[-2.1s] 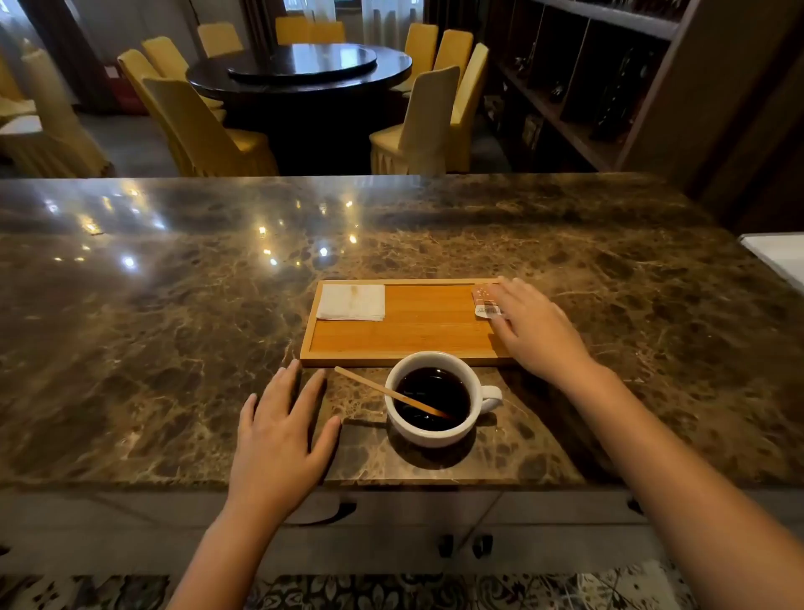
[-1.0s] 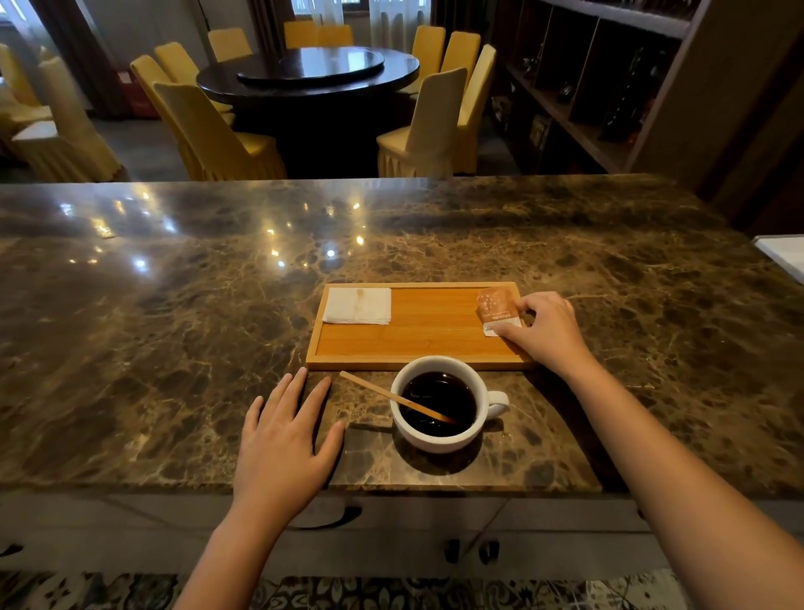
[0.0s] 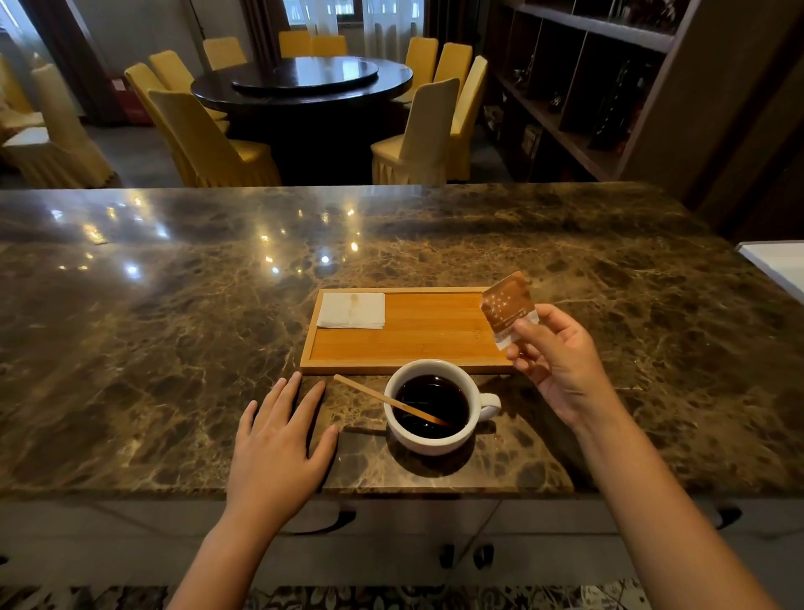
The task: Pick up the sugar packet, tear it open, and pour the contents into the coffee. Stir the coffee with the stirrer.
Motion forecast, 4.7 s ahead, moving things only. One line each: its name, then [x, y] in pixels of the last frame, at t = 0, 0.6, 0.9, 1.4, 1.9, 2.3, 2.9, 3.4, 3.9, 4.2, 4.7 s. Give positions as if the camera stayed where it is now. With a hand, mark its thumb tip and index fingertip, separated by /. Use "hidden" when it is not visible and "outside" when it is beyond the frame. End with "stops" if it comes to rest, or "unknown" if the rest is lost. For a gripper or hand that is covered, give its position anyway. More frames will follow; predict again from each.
brown and white sugar packet: [509, 308] [458, 351] [456, 356] [463, 357] [505, 291] [489, 306] [482, 307] [483, 310] stops
wooden stirrer: [389, 400] [389, 400] [389, 400] [389, 400] [389, 400] [389, 400] [389, 400] [389, 400] [349, 388] [427, 361] [471, 388]
right hand: [513, 320]/[516, 312] [473, 356]/[462, 337] [472, 360]/[459, 339] [476, 354]/[471, 344] [514, 307]/[514, 304] [499, 308]/[504, 307] [483, 327]/[477, 301] [429, 331]/[419, 305] [350, 394]/[343, 384] [413, 346]/[409, 342] [479, 374]/[477, 369]

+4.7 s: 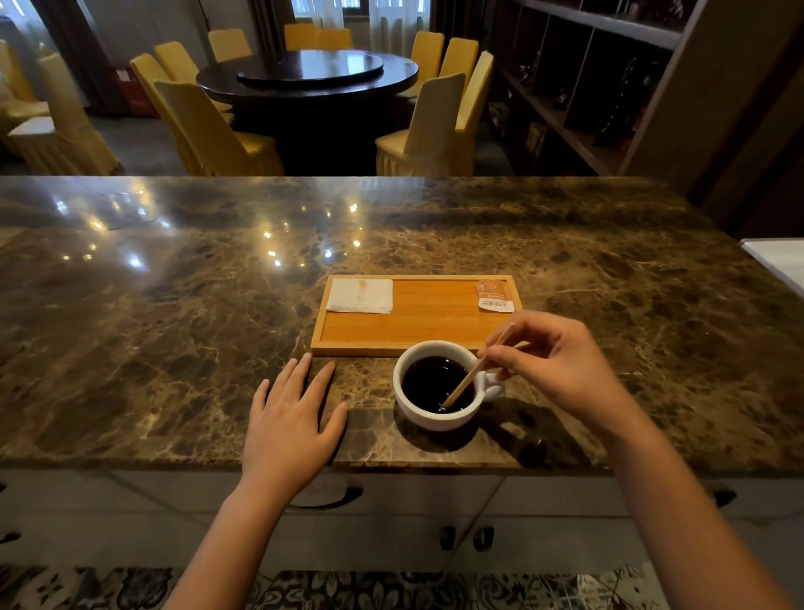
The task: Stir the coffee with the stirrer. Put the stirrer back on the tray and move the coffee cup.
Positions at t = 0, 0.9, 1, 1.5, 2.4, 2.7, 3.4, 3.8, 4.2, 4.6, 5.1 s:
wooden stirrer: [477, 367] [474, 377] [463, 373] [485, 379] [468, 383] [472, 362] [502, 354] [524, 333] [490, 282] [372, 272] [356, 304]
right hand: [486, 352]/[484, 347] [481, 368]/[475, 366] [472, 368]/[465, 365] [489, 366]/[481, 369] [478, 375]/[467, 372] [482, 362]/[474, 357] [530, 339]/[520, 330] [548, 309]/[539, 306] [520, 260]/[508, 257] [386, 259]/[379, 249] [359, 324]/[351, 317]

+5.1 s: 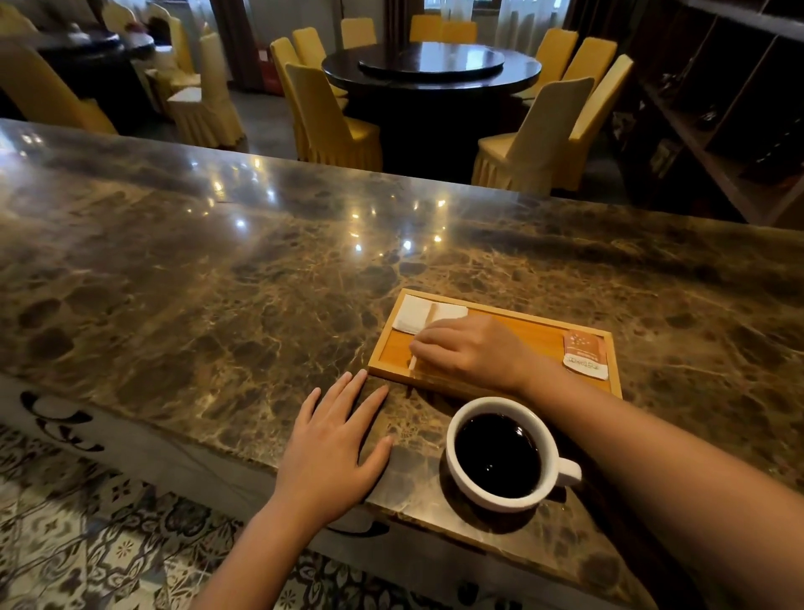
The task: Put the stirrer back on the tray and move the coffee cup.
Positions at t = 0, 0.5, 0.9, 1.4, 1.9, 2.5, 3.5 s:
wooden stirrer: [423, 330] [419, 344] stops
white coffee cup: [501, 454] [501, 454] [501, 454] [499, 454] [508, 441] [519, 343] [515, 328]
right hand: [423, 354]/[415, 343] [435, 351]/[432, 336] [567, 420]/[552, 388] [555, 468]/[549, 475] [569, 459]/[554, 478] [575, 349]/[560, 366] [569, 326]/[554, 340]

